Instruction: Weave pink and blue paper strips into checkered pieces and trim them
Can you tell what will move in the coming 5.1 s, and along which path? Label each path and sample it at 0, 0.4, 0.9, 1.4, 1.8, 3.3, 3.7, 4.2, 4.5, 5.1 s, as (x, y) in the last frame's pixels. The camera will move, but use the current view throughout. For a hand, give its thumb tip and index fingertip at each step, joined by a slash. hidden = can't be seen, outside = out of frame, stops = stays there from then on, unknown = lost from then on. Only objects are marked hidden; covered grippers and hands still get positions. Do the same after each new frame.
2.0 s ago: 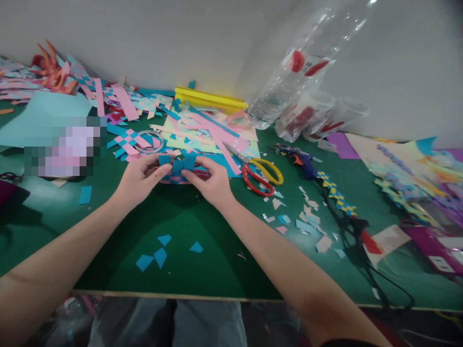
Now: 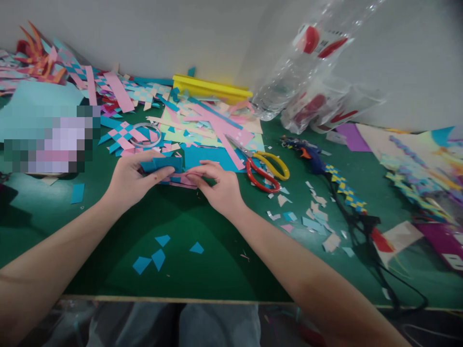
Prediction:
pink and blue woven paper piece: (171, 174) (181, 163) (188, 181) (189, 179) (188, 179) (187, 175) (187, 176) (187, 175) (186, 168) (186, 168)
left hand: (174, 168)/(170, 164) (165, 160)/(164, 159) (179, 173)/(177, 175) (179, 177)/(176, 182) (180, 180)/(178, 181) (175, 174)/(169, 172) (177, 175)/(170, 162) (176, 173)/(171, 173) (176, 173)/(172, 174) (173, 172)/(171, 173)
right hand: (190, 174)/(183, 177) (200, 167)/(196, 168) (191, 176)/(193, 171) (194, 175)/(193, 173) (194, 176)/(193, 174) (177, 167)/(174, 170) (177, 168)/(177, 172) (176, 163)/(178, 167) (176, 164)/(175, 164) (178, 166)/(173, 166)

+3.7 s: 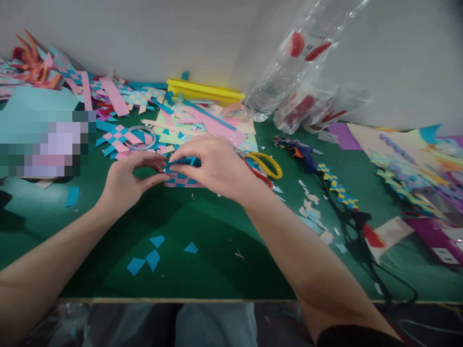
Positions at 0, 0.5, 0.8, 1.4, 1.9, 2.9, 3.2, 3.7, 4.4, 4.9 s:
pink and blue woven paper piece: (180, 177) (180, 176) (179, 170) (179, 170) (181, 172) (181, 175) (181, 174) (181, 177) (173, 161) (177, 171)
left hand: (170, 177)/(164, 164) (169, 174)/(165, 175) (170, 175)/(165, 176) (166, 174)/(165, 175) (166, 173)/(166, 176) (165, 172)/(162, 174) (166, 172)/(162, 172) (168, 175)/(163, 176) (159, 163)/(152, 164) (165, 170)/(162, 168)
right hand: (170, 169)/(170, 174) (169, 165)/(171, 168) (169, 165)/(167, 166) (171, 167)/(166, 168) (171, 168)/(168, 167) (183, 168)/(180, 163) (184, 165)/(181, 166) (180, 168)/(177, 167) (180, 156)/(181, 133) (187, 175)/(189, 173)

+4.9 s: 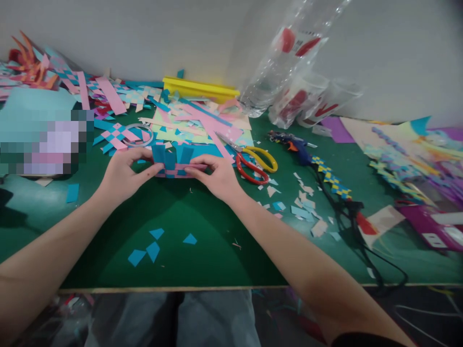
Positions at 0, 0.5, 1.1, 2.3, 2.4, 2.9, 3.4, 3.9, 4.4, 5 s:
pink and blue woven paper piece: (174, 166) (173, 169) (170, 173) (164, 171) (163, 172) (162, 169) (163, 167) (164, 169) stops
left hand: (162, 165)/(159, 163) (165, 168)/(165, 164) (167, 170)/(166, 172) (163, 166)/(159, 170) (164, 166)/(158, 173) (164, 166)/(160, 170) (167, 171)/(140, 182) (167, 173)/(133, 180) (168, 171)/(160, 175) (168, 168)/(165, 168)
right hand: (184, 169)/(186, 168) (182, 170)/(185, 170) (179, 175)/(181, 175) (179, 177)/(178, 176) (177, 177)/(178, 178) (176, 178)/(186, 182) (178, 175)/(180, 176) stops

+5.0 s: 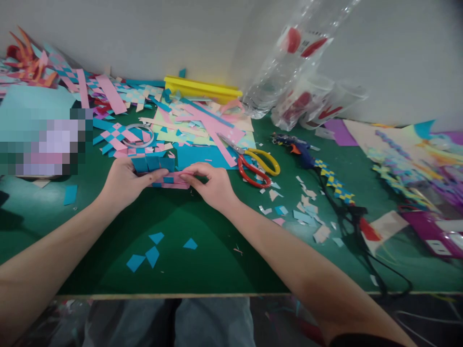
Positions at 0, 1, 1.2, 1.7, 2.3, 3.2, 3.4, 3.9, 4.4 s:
pink and blue woven paper piece: (162, 173) (161, 171) (160, 171) (177, 162) (172, 168) stops
left hand: (169, 171)/(166, 171) (164, 165)/(161, 164) (159, 160)/(152, 158) (161, 165)/(157, 160) (162, 167)/(159, 166) (166, 168)/(162, 168) stops
right hand: (180, 177)/(178, 178) (173, 191)/(175, 165) (181, 178)/(183, 161) (201, 160)/(201, 156) (197, 164)/(198, 159) (189, 171)/(186, 162) (188, 172)/(187, 164) (186, 175)/(188, 168) (187, 175)/(187, 169)

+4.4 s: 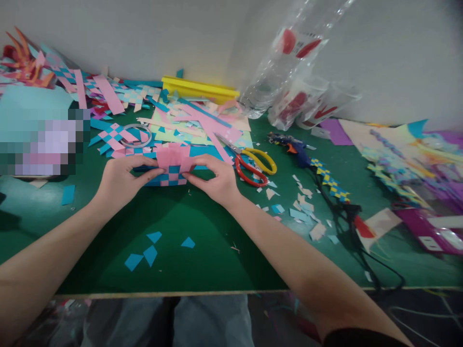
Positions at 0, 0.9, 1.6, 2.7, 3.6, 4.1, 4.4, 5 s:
pink and blue woven paper piece: (172, 170) (168, 173) (170, 176) (177, 161) (180, 158) (169, 171) (168, 175) (164, 178)
left hand: (162, 170)/(160, 167) (164, 171)/(158, 171) (164, 175)/(161, 172) (166, 174)/(162, 180) (164, 173)/(160, 177) (163, 173)/(162, 173) (165, 177)/(164, 174) (167, 177)/(162, 183)
right hand: (185, 175)/(184, 169) (184, 176)/(182, 176) (177, 183)/(178, 167) (182, 171)/(186, 168) (191, 159)/(195, 156) (178, 177)/(181, 171) (178, 178)/(177, 177) (175, 181)/(172, 184)

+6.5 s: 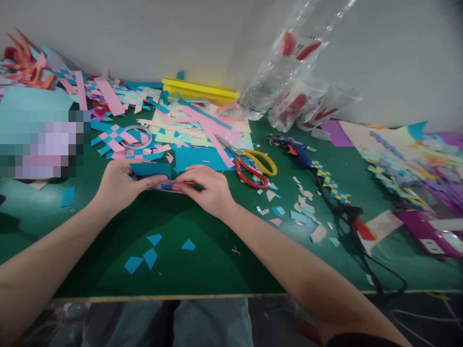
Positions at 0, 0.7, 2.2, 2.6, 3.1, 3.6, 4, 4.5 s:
pink and blue woven paper piece: (162, 180) (164, 169) (169, 173) (170, 173) (169, 174) (170, 174) (169, 173) (181, 146)
left hand: (167, 177)/(163, 175) (150, 160)/(144, 159) (164, 175)/(160, 175) (165, 177)/(161, 176) (164, 176)/(161, 173) (164, 176)/(162, 176) (164, 175)/(160, 175) (157, 164)/(156, 156)
right hand: (175, 186)/(172, 187) (189, 168)/(189, 166) (183, 177)/(181, 175) (184, 177)/(182, 176) (179, 182)/(179, 182) (178, 183)/(178, 183) (178, 182)/(177, 184) (188, 165)/(190, 173)

